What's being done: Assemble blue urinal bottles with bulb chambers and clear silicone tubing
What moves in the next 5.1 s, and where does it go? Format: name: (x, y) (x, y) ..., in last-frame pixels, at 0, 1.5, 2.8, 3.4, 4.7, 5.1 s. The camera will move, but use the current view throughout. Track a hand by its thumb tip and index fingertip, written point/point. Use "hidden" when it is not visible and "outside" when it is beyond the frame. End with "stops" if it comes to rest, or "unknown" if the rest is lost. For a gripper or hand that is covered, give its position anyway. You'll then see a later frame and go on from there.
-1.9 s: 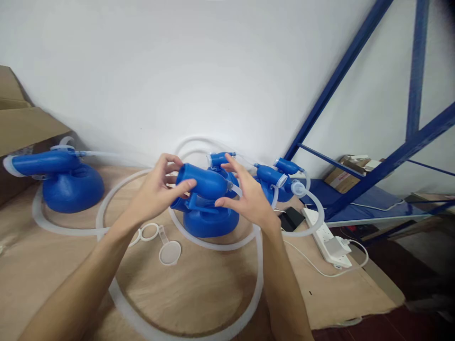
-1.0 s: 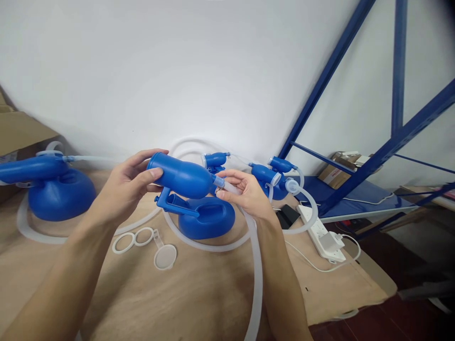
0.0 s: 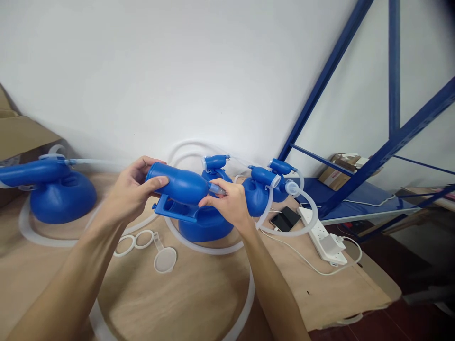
blue urinal bottle with bulb chamber: (196, 208) (199, 210) (122, 161) hidden (123, 166) (123, 166)
blue urinal bottle with long bulb chamber: (58, 190) (58, 190) (58, 190) (58, 190) hidden (24, 188)
clear silicone tube: (100, 324) (116, 314) (88, 312) stops
clear silicone tube: (68, 242) (68, 242) (68, 242) (68, 242) (68, 242) (53, 245)
left hand: (171, 175)/(162, 167) (190, 194)/(170, 174) (92, 141)/(56, 132) unknown
right hand: (195, 197)/(204, 189) (230, 186)/(248, 190) (207, 201)/(205, 185) (149, 218)/(157, 214) (172, 212)/(171, 200) (181, 212)/(180, 200)

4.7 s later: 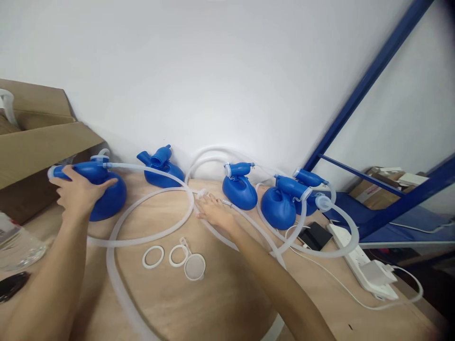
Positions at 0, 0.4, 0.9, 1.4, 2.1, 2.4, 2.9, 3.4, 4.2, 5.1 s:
blue urinal bottle with long bulb chamber: hidden (88, 185) (166, 181) (187, 195) (187, 197) (190, 198) stops
clear silicone tube: (160, 234) (151, 246) (209, 297) (212, 309) (213, 307) (214, 306) (212, 305) (216, 297) (218, 298) (214, 294)
clear round cap with tab: hidden (52, 161) (152, 153) (174, 173) (177, 172) (176, 174) (175, 174) (174, 175) (172, 177) (176, 174)
white plastic ring: hidden (55, 161) (154, 154) (177, 174) (179, 173) (179, 175) (178, 175) (177, 176) (175, 178) (178, 175)
right hand: (196, 216)/(194, 204) (208, 219)/(205, 206) (216, 195)/(222, 166) (210, 194)/(210, 185) (207, 199)/(211, 193) (205, 199)/(208, 191) (207, 198)/(206, 196) (210, 198)/(204, 196) (202, 199)/(204, 184) (197, 195)/(202, 192)

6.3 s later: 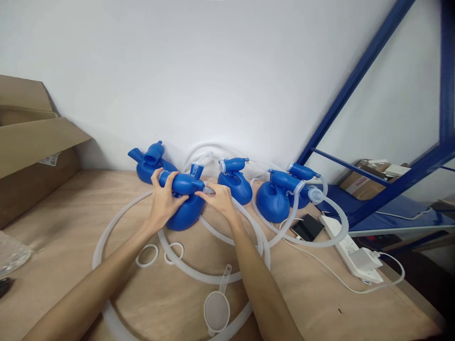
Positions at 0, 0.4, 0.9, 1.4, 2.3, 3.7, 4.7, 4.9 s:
blue urinal bottle with long bulb chamber: (183, 200) (183, 197) (183, 197) (181, 198) (183, 203) (189, 201) (191, 207) (194, 204)
clear silicone tube: (212, 279) (213, 289) (208, 284) stops
clear round cap with tab: (217, 310) (217, 310) (212, 312) (184, 245) (182, 248) stops
clear round cap with tab: hidden hidden hidden hidden hidden (177, 180) (137, 220) (137, 220)
white plastic ring: hidden hidden hidden hidden hidden (180, 179) (174, 190) (164, 186)
left hand: (186, 193)/(178, 172) (184, 191)/(175, 170) (184, 191)/(175, 169) (183, 191)/(174, 169) (168, 172)/(174, 175) (187, 190)/(187, 192) (182, 201)/(174, 206) (171, 197)/(161, 202)
right hand: (197, 190)/(204, 193) (235, 191)/(240, 169) (213, 295)/(207, 286) (196, 232)/(197, 231) (181, 194)/(188, 174) (200, 189)/(208, 176) (201, 198)/(203, 180) (207, 194)/(211, 178)

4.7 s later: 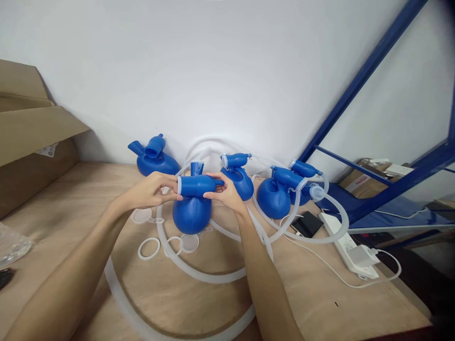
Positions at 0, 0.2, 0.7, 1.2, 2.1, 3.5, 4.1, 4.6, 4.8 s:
blue urinal bottle with long bulb chamber: (193, 203) (196, 200) (197, 201) (194, 203) (202, 213) (186, 190) (189, 190) (161, 193) (147, 198)
clear silicone tube: (215, 278) (215, 278) (215, 278) (215, 278) (215, 278) (209, 278) (211, 286) (220, 272) (219, 269)
white plastic ring: (179, 186) (169, 182) (169, 224) stops
left hand: (185, 197)/(176, 201) (174, 192)/(163, 197) (178, 205)/(179, 195) (191, 194)/(190, 179) (190, 213)/(196, 192) (168, 170)/(169, 159) (190, 197)/(168, 158) (160, 184)/(123, 127) (147, 185)/(119, 123)
right hand: (203, 194)/(206, 175) (209, 190)/(213, 174) (218, 184)/(218, 173) (211, 200)/(199, 177) (202, 177)/(204, 177) (211, 158)/(224, 158) (212, 166)/(223, 165) (216, 177)/(219, 164) (215, 175)/(210, 168)

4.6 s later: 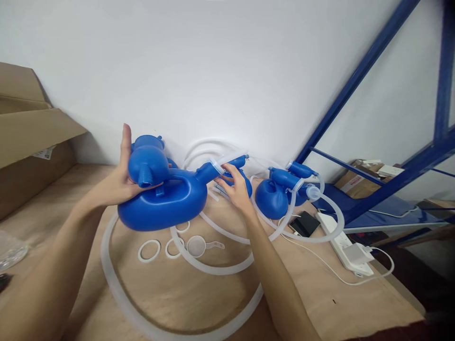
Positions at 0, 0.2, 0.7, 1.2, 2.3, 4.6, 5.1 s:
blue urinal bottle with long bulb chamber: (162, 194) (149, 199) (147, 202) (148, 206) (115, 221) (81, 179) (81, 179)
white plastic ring: (217, 169) (213, 171) (209, 170) hidden (199, 201) (193, 233) (193, 233)
left hand: (161, 186)/(125, 129) (149, 186)/(120, 126) (151, 191)/(145, 136) (152, 194)/(150, 144) (121, 203)/(134, 155) (162, 185)/(154, 180) (158, 181)/(156, 169)
right hand: (216, 178)/(219, 165) (215, 177)/(210, 170) (215, 176)/(195, 159) (217, 180)/(196, 165) (192, 200)/(200, 211) (245, 266)/(243, 245) (260, 266)/(270, 251)

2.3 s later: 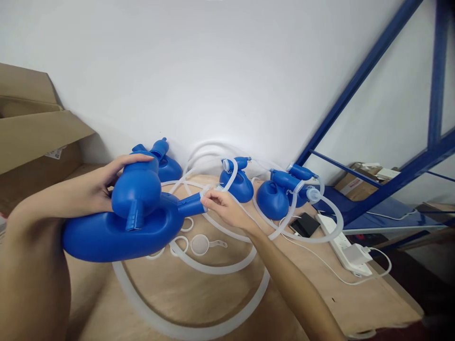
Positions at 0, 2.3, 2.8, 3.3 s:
blue urinal bottle with long bulb chamber: (127, 218) (91, 178) stops
clear silicone tube: (219, 270) (219, 270) (230, 261) (171, 324)
white plastic ring: (204, 200) (196, 232) stops
left hand: (132, 201)/(143, 156) (166, 185)/(158, 181) (163, 181)/(160, 170) (122, 214)/(124, 203)
right hand: (199, 199)/(206, 209) (247, 264)/(245, 244) (262, 263)/(272, 249) (247, 279)/(242, 256)

